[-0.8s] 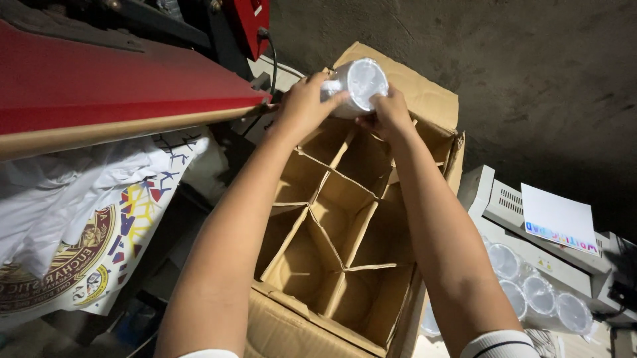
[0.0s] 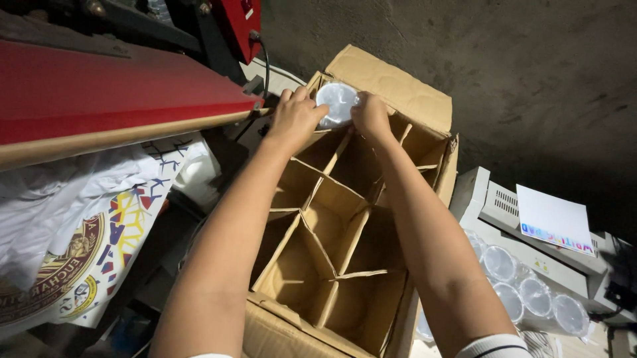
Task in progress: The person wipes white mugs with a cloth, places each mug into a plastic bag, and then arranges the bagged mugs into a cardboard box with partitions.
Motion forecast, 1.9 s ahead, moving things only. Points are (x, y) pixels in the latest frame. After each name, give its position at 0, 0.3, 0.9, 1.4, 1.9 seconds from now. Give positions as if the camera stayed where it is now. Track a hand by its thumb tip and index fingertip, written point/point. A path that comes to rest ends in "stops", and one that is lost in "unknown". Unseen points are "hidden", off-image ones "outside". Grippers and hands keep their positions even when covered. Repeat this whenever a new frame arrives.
left hand: (314, 118)/(323, 113) (316, 124)/(322, 118) (310, 113)/(312, 97) (304, 119)/(306, 109) (308, 134)/(305, 115)
right hand: (354, 109)/(356, 96) (357, 113)/(353, 103) (323, 115)/(331, 116) (323, 129)/(330, 120) (323, 124)/(323, 119)

